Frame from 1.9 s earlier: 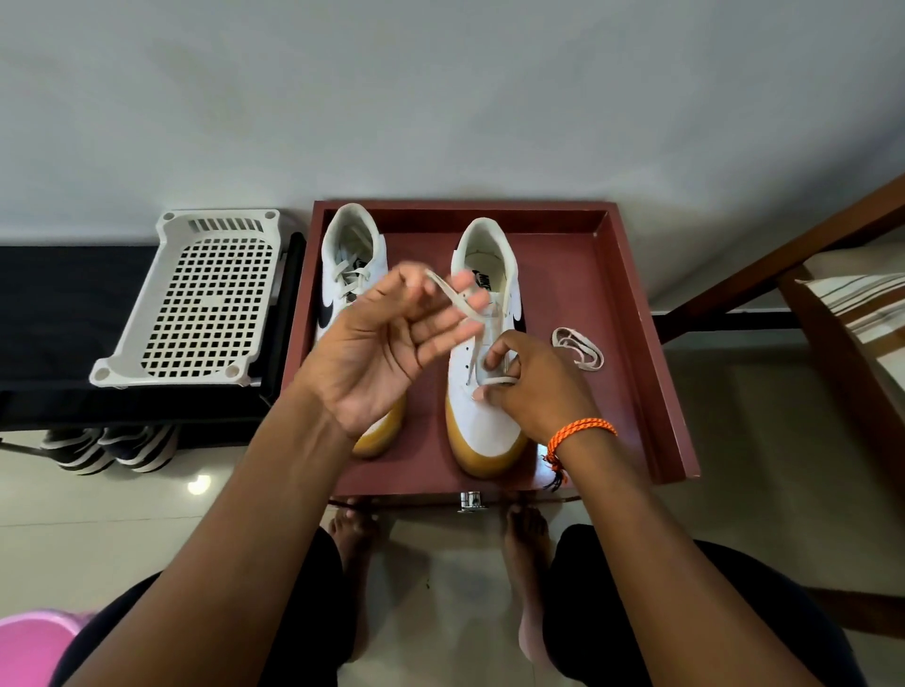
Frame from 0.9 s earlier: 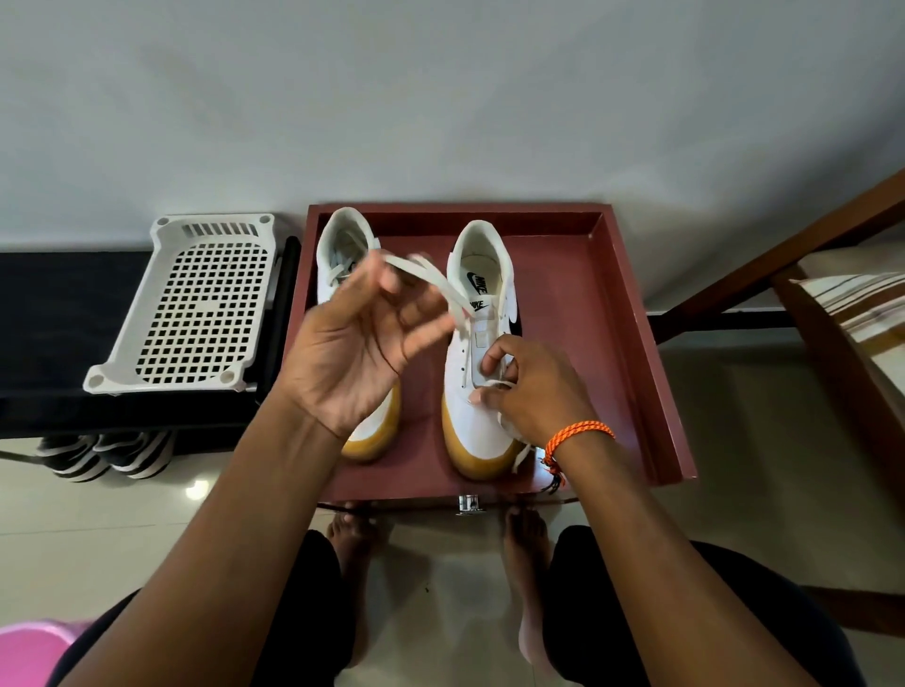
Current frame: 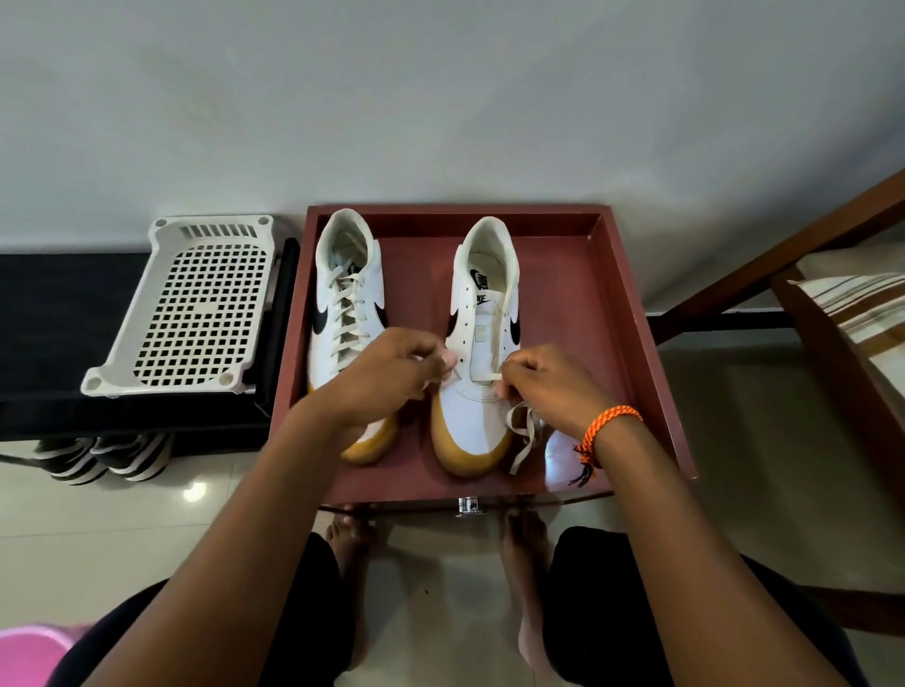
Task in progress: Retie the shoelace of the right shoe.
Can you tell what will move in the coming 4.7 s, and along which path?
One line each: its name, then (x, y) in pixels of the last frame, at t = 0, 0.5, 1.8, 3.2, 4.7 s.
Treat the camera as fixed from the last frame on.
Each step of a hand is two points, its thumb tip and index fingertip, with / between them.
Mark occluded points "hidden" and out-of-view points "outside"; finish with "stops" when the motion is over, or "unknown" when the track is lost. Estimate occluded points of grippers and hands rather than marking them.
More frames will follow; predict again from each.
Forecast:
white shoelace: (486, 378) (479, 385) (467, 361) (480, 362) (482, 377)
left hand: (452, 355)/(446, 384) (447, 334)/(446, 365) (444, 309)/(432, 275) (479, 322)/(507, 323) (480, 361)/(477, 367)
right hand: (508, 368)/(497, 398) (517, 350)/(513, 375) (514, 325)/(498, 351) (499, 345)/(500, 385) (507, 402)/(514, 376)

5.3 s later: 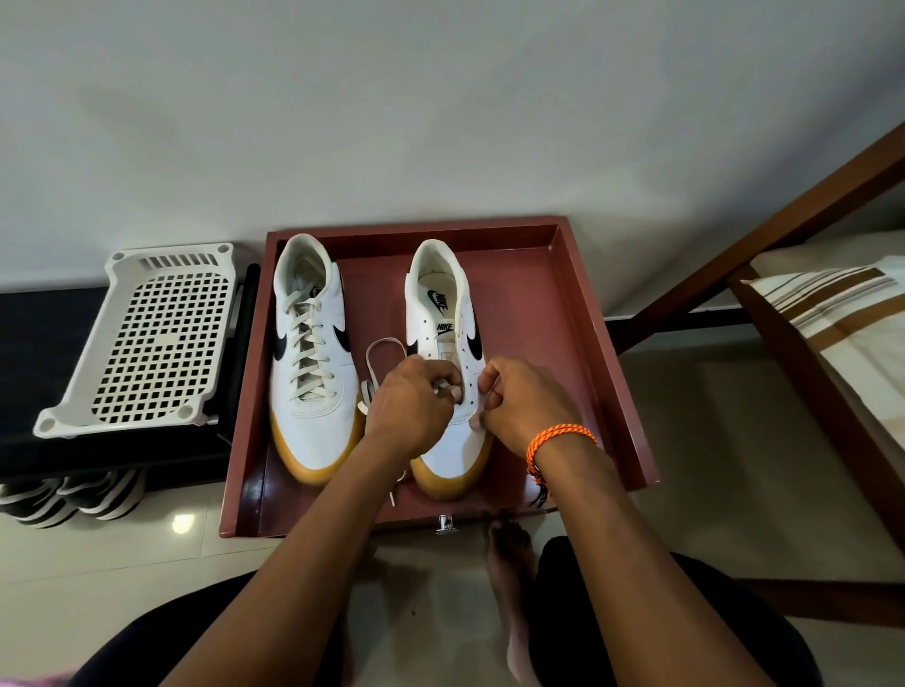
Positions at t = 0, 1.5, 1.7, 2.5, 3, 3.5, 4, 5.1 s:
white shoelace: (450, 394) (464, 407) (464, 401) (460, 399) (486, 392) (497, 401) (451, 410) (449, 417)
left hand: (451, 388)/(463, 394) (466, 424)/(461, 391) (465, 425)/(460, 393) (465, 424)/(451, 380) (465, 433)/(449, 386) (465, 431)/(418, 361) (436, 388)/(412, 414) (428, 385)/(417, 423)
right hand: (469, 424)/(483, 394) (476, 409)/(486, 411) (479, 394)/(480, 412) (467, 392)/(488, 420) (512, 292)/(516, 322) (517, 356)/(521, 361) (461, 406)/(481, 416) (477, 398)/(483, 418)

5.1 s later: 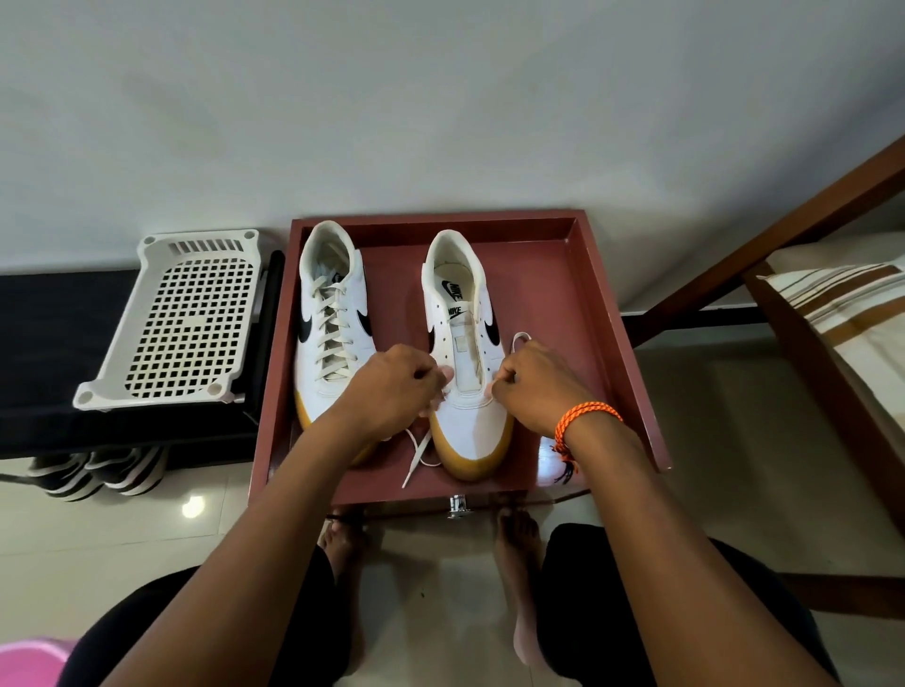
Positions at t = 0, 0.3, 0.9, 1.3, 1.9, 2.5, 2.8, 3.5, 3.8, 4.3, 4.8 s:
white shoelace: (467, 399) (476, 367) hidden hidden (499, 443) (496, 394) (493, 398) (513, 384) (483, 390) (495, 366) (606, 135)
left hand: (448, 369)/(436, 404) (460, 312)/(469, 354) unknown
right hand: (494, 383)/(500, 402) (501, 324)/(496, 360) unknown

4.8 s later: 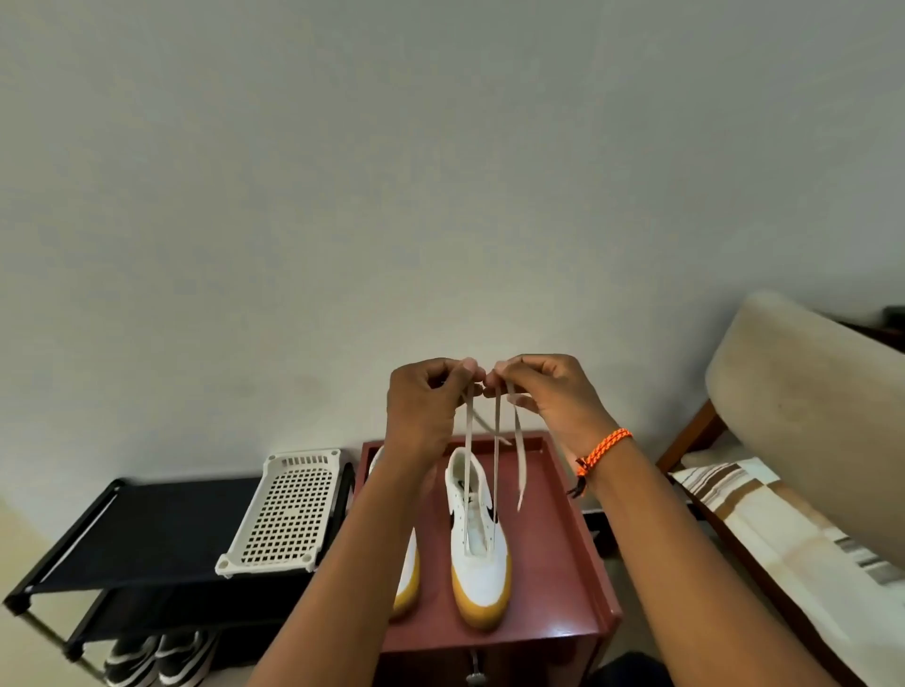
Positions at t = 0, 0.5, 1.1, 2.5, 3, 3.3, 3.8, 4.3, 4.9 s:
white shoelace: (485, 439) (477, 398) (482, 392) (484, 547) (476, 558) (474, 552) (479, 475) (477, 417) (479, 380)
left hand: (470, 361)/(486, 379) (465, 255)/(477, 260) (463, 244)/(451, 224) (448, 538)/(457, 539) (450, 559)/(453, 566) (446, 532)/(447, 556) (461, 410)/(478, 423) (468, 297)/(482, 301) (465, 233)/(465, 207)
right hand: (499, 364)/(488, 385) (497, 260)/(486, 264) (492, 245)/(482, 235) (512, 530)/(493, 524) (494, 553)/(498, 555) (494, 549)/(495, 558) (490, 421)/(479, 434) (496, 303)/(483, 318) (496, 232)/(497, 217)

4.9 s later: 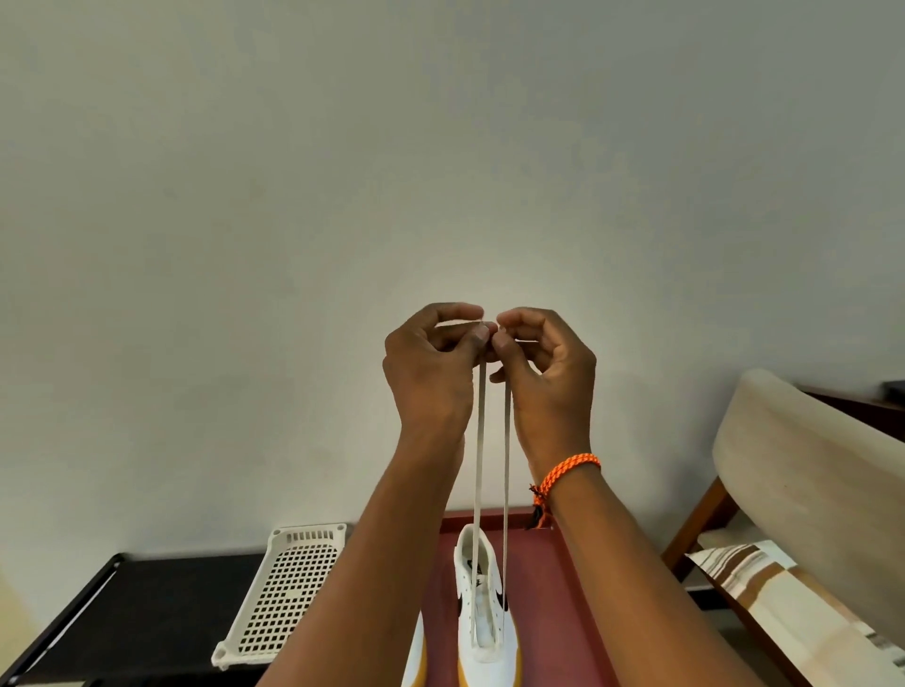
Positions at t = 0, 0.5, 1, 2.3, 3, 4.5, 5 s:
white shoelace: (492, 467) (494, 494) (503, 630) (475, 646) (472, 643) (465, 619) (463, 625)
left hand: (478, 334)/(478, 314) (473, 346)/(473, 335) (441, 571)/(444, 570) (467, 639)/(462, 639) (470, 628)/(463, 631) (446, 598)/(453, 606) (437, 599)/(447, 599)
right hand: (505, 334)/(505, 322) (508, 347)/(506, 342) (530, 564)/(527, 559) (478, 634)/(475, 633) (474, 630)/(476, 639) (485, 629)/(493, 633) (489, 634)/(495, 634)

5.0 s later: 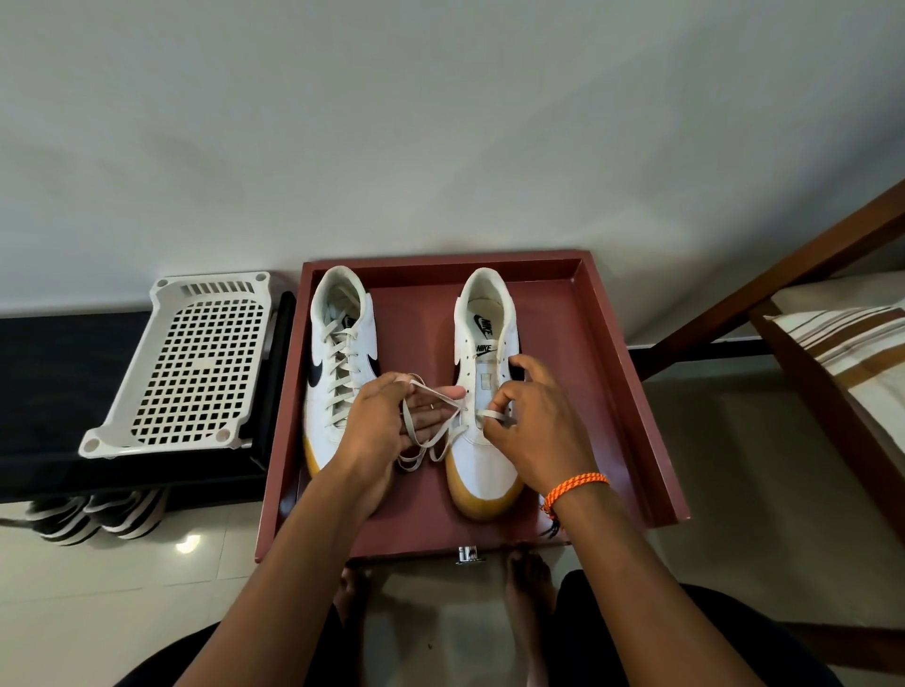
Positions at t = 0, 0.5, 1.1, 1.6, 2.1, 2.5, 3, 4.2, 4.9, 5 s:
white shoelace: (447, 414) (436, 423) (447, 420) (435, 415) (439, 412) (439, 423) (462, 385) (450, 389) (492, 404) (494, 407)
left hand: (407, 383)/(421, 383) (374, 361)/(387, 368) (415, 360)/(424, 380) (402, 350)/(410, 377) (413, 373)/(419, 385) (424, 370)/(454, 374) (426, 349)/(456, 337) (417, 386)/(434, 363) (495, 379)/(495, 374) (500, 383)/(500, 377)
right hand: (484, 421)/(494, 424) (485, 422)/(495, 421) (484, 422)/(492, 421) (486, 420)/(494, 422) (476, 423)/(471, 408) (455, 424)/(452, 426) (560, 328)/(558, 318) (540, 349)/(536, 348) (514, 388)/(510, 385) (515, 389)/(510, 388)

